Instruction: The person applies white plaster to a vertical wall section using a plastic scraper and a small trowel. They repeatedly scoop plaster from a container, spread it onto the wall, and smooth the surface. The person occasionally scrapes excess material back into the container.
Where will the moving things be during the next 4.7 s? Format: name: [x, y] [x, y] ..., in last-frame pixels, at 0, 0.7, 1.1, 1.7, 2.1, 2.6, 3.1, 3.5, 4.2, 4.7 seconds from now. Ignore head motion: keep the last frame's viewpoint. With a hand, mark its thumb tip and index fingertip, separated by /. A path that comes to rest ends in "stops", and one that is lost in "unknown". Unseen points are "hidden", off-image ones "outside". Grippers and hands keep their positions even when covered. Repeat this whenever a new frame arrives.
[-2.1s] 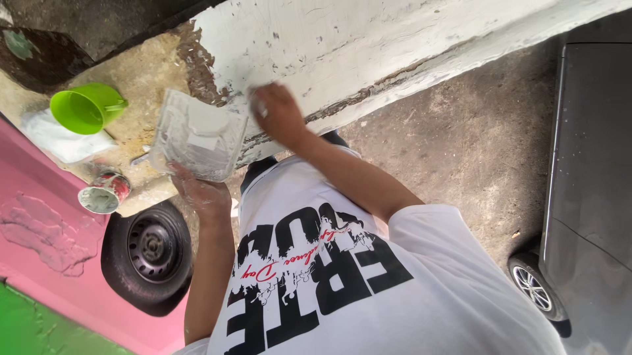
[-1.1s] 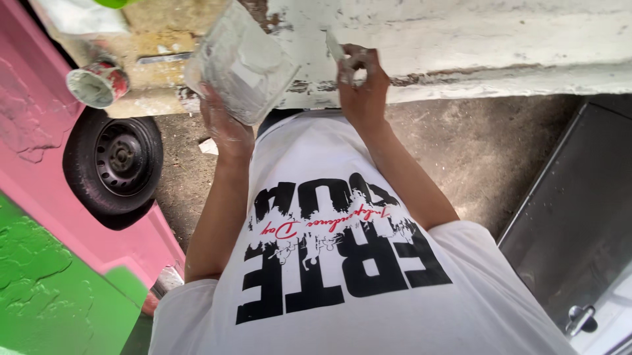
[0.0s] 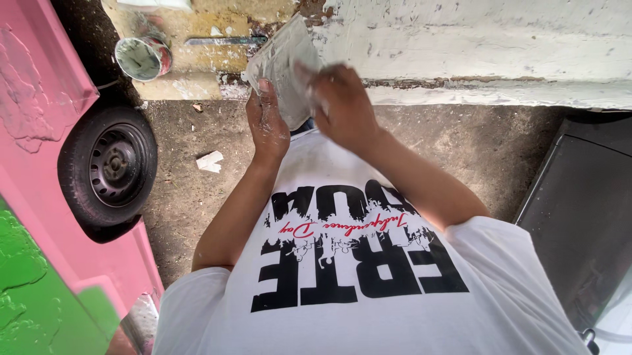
clear square plastic plaster tray: [283, 71] [285, 81] [278, 81] [286, 82] [300, 72] [287, 74] [301, 66] [320, 70] [333, 65] [339, 84]
small flat plaster-covered scraper: [307, 85] [336, 65] [326, 98] [319, 80] [320, 84] [308, 94] [351, 77] [366, 62] [376, 85] [415, 45]
left hand: [264, 84]/[282, 90] [271, 92]/[279, 73] [253, 84]/[264, 71] [264, 84]/[283, 85] [302, 95]/[295, 73] [263, 81]/[277, 86] [273, 69]/[294, 87] [291, 60]/[298, 81] [304, 61]/[305, 78] [307, 75]/[319, 65]
right hand: [321, 98]/[313, 84] [344, 69]/[356, 66] [329, 101]/[327, 100] [331, 84]/[310, 70] [321, 74]/[314, 71] [319, 109]/[299, 102] [345, 81]/[330, 67] [365, 83]/[348, 66] [387, 81]/[377, 74] [448, 36]/[427, 16]

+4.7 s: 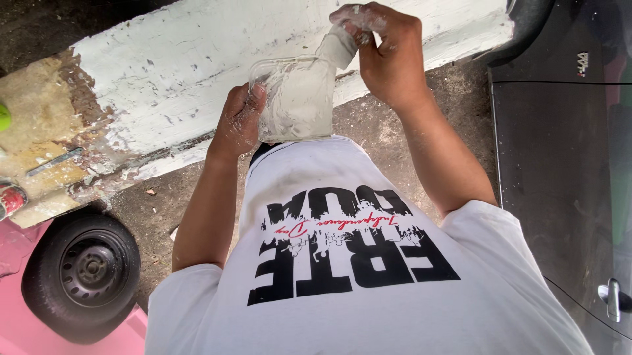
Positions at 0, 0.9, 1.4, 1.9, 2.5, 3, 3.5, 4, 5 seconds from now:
clear square plastic plaster tray: [292, 99] [298, 92] [302, 79] [297, 74] [309, 102] [318, 98] [329, 67] [333, 70] [328, 62]
small flat plaster-covered scraper: [339, 45] [327, 43] [317, 51] [318, 98] [340, 79] [364, 86] [385, 81] [363, 100] [357, 88]
left hand: [262, 100]/[269, 87] [268, 74]/[273, 97] [268, 62]/[272, 92] [269, 50]/[283, 73] [291, 73]/[287, 90] [302, 65]/[316, 74] [309, 35]/[322, 39] [312, 67]/[318, 71] [310, 70]/[314, 62]
right hand: [364, 29]/[337, 19] [349, 26]/[324, 24] [343, 48]/[321, 60] [326, 108]/[309, 101] [346, 88]/[335, 81] [369, 94]/[362, 77] [397, 87]/[401, 75] [366, 98]/[369, 88] [356, 90]/[352, 79]

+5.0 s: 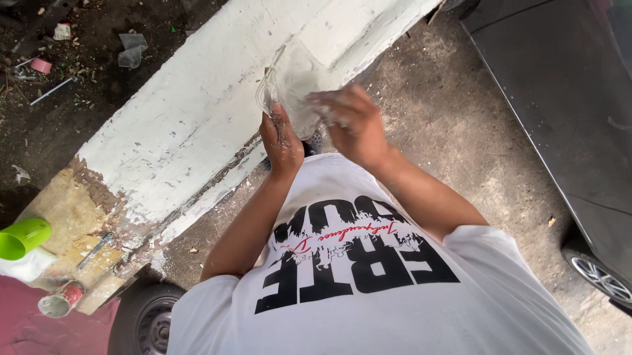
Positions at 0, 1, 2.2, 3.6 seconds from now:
clear square plastic plaster tray: [294, 89] [271, 115] [276, 95] [300, 87]
small flat plaster-covered scraper: [318, 106] [382, 59] [362, 66] hidden
left hand: [279, 104]/[283, 93] [239, 127]/[250, 110] [246, 107]/[250, 86] [285, 100]/[275, 87]
right hand: [320, 107]/[309, 101] [404, 59]/[395, 55] [362, 70]/[357, 65] [415, 14]/[412, 14]

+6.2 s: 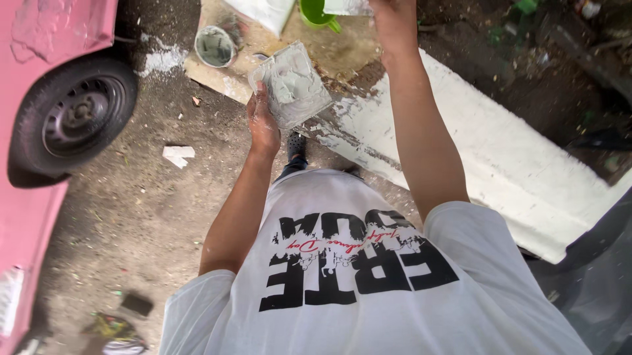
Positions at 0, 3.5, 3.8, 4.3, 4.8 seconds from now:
clear square plastic plaster tray: [290, 86] [435, 147] [441, 147] [447, 150] [448, 155]
small flat plaster-covered scraper: [349, 6] hidden [436, 172] [430, 164] [451, 162]
left hand: [260, 85]/[273, 77] [435, 130]/[438, 124] [441, 128]/[445, 123] [447, 132]/[450, 130] [451, 137]/[455, 133]

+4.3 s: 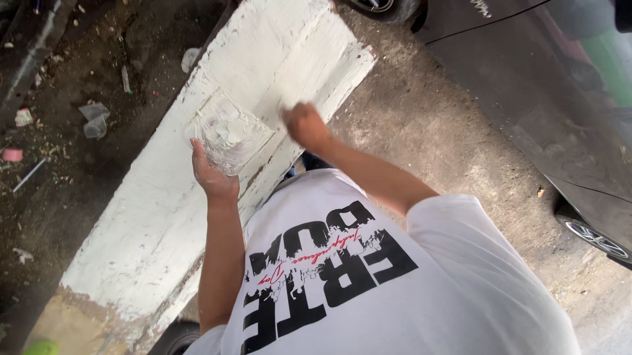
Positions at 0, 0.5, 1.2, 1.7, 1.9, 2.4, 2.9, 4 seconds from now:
clear square plastic plaster tray: [229, 132] [237, 131] [252, 118] [230, 125] [222, 130] [228, 124] [233, 111] [259, 110]
small flat plaster-covered scraper: [284, 114] [295, 84] [280, 119] [320, 69] [312, 29] [327, 19] [342, 39] [275, 124]
left hand: [193, 143]/[209, 122] [201, 139]/[214, 117] [239, 130]/[247, 122] [215, 134]/[225, 131] [205, 140]/[216, 136] [208, 131]/[221, 129] [216, 127]/[219, 119] [245, 124]/[250, 113]
right hand: [294, 111]/[287, 103] [299, 87]/[295, 81] [284, 121]/[280, 113] [326, 67]/[323, 62] [310, 30]/[308, 28] [321, 19]/[319, 25] [338, 44]/[335, 40] [280, 131]/[274, 121]

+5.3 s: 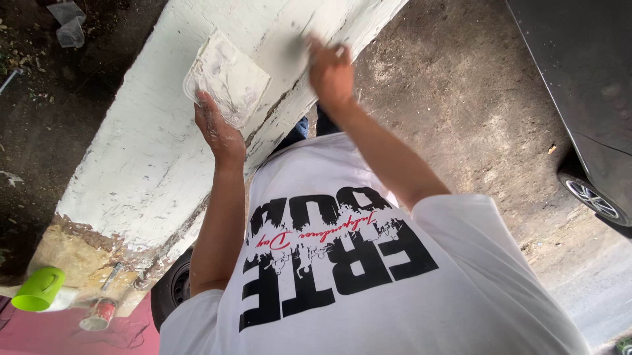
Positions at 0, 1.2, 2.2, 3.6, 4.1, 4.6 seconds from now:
clear square plastic plaster tray: [226, 79] [208, 77] [197, 77] [272, 95] [261, 79] [263, 64]
small flat plaster-covered scraper: [309, 44] [289, 40] [285, 85] [295, 77] [373, 16] [334, 62]
left hand: [208, 99]/[199, 83] [203, 107]/[179, 94] [186, 106]/[163, 91] [262, 122]/[254, 102] [246, 90]/[247, 73] [252, 83]/[249, 68]
right hand: [318, 50]/[311, 47] [295, 48]/[284, 38] [290, 95]/[286, 96] [299, 87]/[286, 80] [382, 16]/[377, 8] [344, 52]/[337, 53]

